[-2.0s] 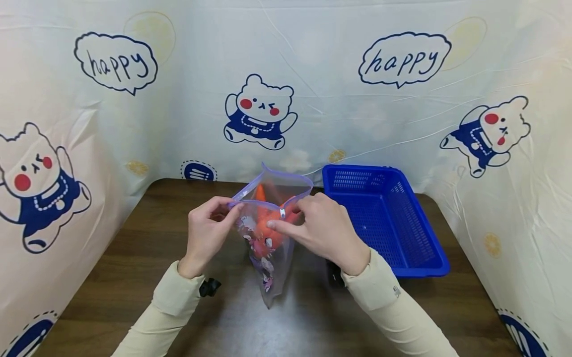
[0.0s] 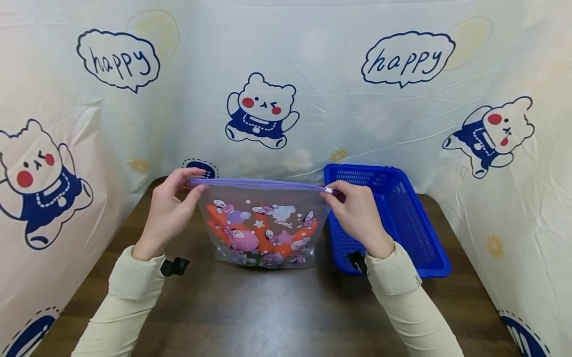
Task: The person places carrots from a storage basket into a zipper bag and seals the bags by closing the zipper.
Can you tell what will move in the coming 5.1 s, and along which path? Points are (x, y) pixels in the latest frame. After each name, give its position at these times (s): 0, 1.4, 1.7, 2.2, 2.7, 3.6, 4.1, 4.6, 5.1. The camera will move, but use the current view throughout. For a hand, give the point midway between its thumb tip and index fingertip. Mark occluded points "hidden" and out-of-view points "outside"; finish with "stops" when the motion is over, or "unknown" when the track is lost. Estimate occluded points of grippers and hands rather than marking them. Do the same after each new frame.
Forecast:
clear printed zipper bag of carrots: (263, 224) (248, 225) stops
left hand: (195, 180) (292, 202) (299, 202) (299, 202) (297, 201) (293, 197) (285, 196) (274, 193) (264, 191)
right hand: (314, 195) (300, 207) (298, 207) (298, 205) (298, 205) (298, 204) (300, 204) stops

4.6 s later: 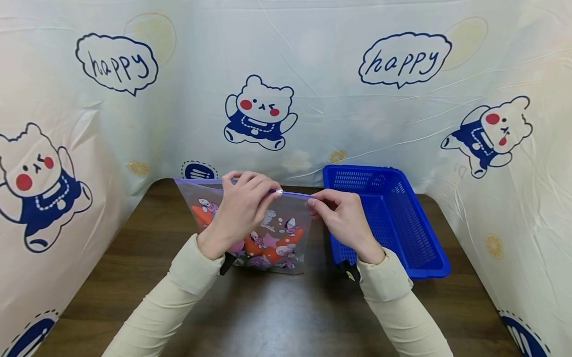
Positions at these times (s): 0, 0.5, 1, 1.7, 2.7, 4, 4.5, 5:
clear printed zipper bag of carrots: (249, 225) (250, 225) (254, 226) (258, 225) (262, 225) stops
left hand: (272, 194) (262, 192) (252, 190) (239, 188) (213, 186) (192, 185) (207, 207) (209, 222)
right hand: (300, 203) (301, 202) (306, 200) (311, 197) (316, 197) (319, 197) (320, 196) (307, 215)

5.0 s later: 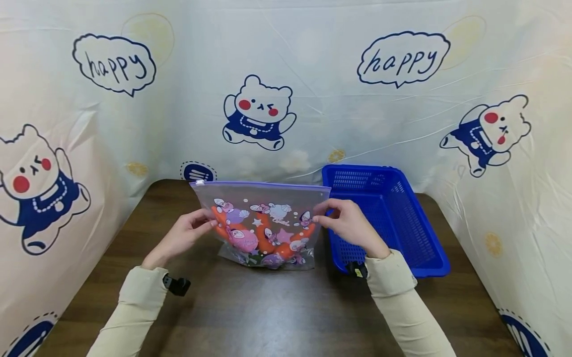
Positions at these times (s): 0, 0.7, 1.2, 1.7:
clear printed zipper bag of carrots: (265, 225) (260, 231) (258, 236) (257, 239)

